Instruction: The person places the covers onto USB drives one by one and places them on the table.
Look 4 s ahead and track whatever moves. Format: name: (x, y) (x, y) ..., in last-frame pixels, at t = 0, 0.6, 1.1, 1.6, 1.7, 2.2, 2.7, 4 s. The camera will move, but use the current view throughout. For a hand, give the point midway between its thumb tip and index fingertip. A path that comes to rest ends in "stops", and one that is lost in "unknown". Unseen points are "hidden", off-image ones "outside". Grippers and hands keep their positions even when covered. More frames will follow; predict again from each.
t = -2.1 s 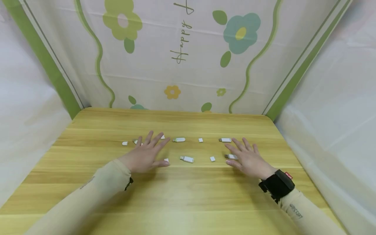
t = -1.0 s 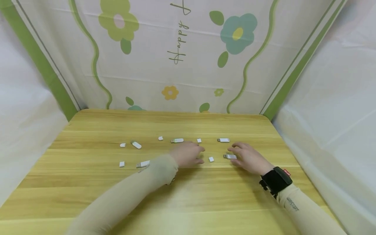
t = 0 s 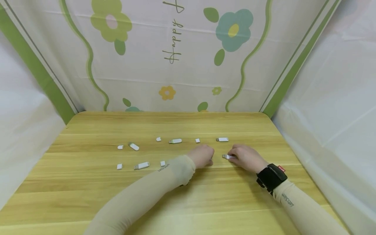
white USB drive with dark trim: (228, 157) (232, 159) (226, 169) (217, 173) (214, 173) (204, 168) (198, 167) (199, 172)
square white USB cap: (210, 158) (209, 156) (203, 164) (190, 170) (186, 170) (181, 168) (183, 168) (190, 172)
left hand: (212, 164) (210, 162) (202, 168) (191, 174) (187, 174) (183, 171) (185, 170) (191, 174)
right hand: (229, 159) (232, 162) (227, 172) (217, 177) (215, 178) (205, 173) (199, 172) (197, 176)

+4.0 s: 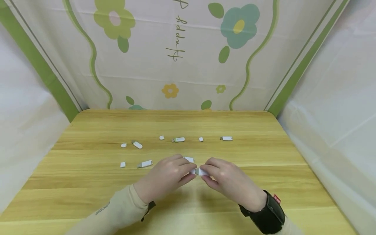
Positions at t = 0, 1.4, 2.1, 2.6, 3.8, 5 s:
white USB drive with dark trim: (203, 172) (205, 159) (206, 158) (207, 159) (224, 155) (234, 154)
square white USB cap: (193, 172) (199, 158) (200, 158) (201, 158) (218, 155) (229, 154)
left hand: (194, 174) (199, 161) (201, 162) (202, 162) (216, 158) (227, 156)
right hand: (201, 176) (205, 163) (206, 162) (206, 162) (224, 158) (235, 156)

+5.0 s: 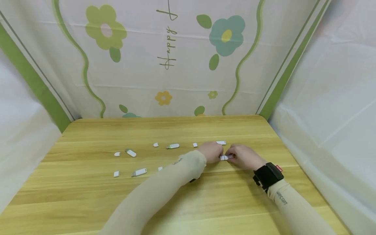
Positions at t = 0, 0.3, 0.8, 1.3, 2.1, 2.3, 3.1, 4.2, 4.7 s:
white USB drive: (221, 142) (221, 142) (221, 142) (221, 142) (219, 143) (219, 142) (218, 142) (215, 160) (203, 173)
square white USB cap: (195, 145) (195, 145) (195, 145) (196, 144) (196, 143) (196, 144) (193, 144) (176, 160) (165, 176)
left hand: (221, 159) (221, 160) (220, 159) (208, 147) (197, 146) (195, 145) (193, 147) (178, 164) (165, 178)
right hand: (228, 160) (228, 160) (229, 160) (228, 151) (219, 143) (219, 145) (220, 145) (215, 162) (204, 178)

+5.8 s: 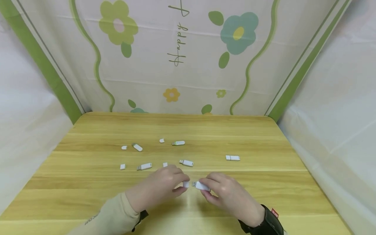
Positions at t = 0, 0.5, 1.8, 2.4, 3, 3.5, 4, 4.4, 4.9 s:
white USB drive: (201, 186) (200, 185) (202, 183) (203, 181) (203, 179) (204, 178) (204, 179) (212, 175) (225, 151)
square white USB cap: (186, 184) (188, 185) (193, 182) (195, 180) (196, 178) (199, 178) (199, 179) (206, 174) (219, 150)
left hand: (186, 187) (188, 188) (193, 185) (193, 183) (193, 180) (194, 180) (195, 182) (203, 178) (217, 154)
right hand: (201, 190) (199, 189) (200, 186) (201, 185) (203, 181) (205, 180) (204, 181) (210, 177) (224, 155)

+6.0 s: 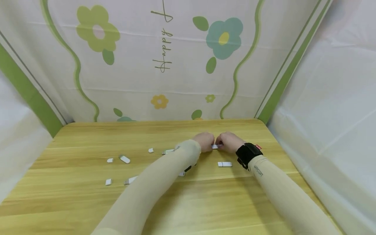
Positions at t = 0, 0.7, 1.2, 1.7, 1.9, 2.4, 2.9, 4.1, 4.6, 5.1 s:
white and green USB drive: (168, 151) (168, 151) (168, 151) (168, 151) (168, 151) (168, 151) (168, 151) (167, 154) (178, 151) (189, 165)
rounded white USB cap: (151, 150) (151, 150) (151, 150) (151, 150) (151, 150) (151, 150) (151, 150) (152, 151) (156, 152) (156, 167)
left hand: (212, 147) (198, 145) (174, 157) (160, 176) (157, 183) (150, 190) (146, 161) (149, 155) (154, 157) (155, 172)
right hand: (218, 147) (215, 146) (199, 156) (190, 175) (188, 179) (179, 176) (173, 156) (169, 157) (179, 158) (186, 172)

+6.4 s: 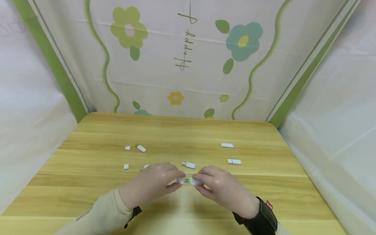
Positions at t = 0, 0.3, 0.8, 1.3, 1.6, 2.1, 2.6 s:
left hand: (182, 183) (182, 185) (183, 183) (184, 182) (184, 182) (183, 179) (184, 176)

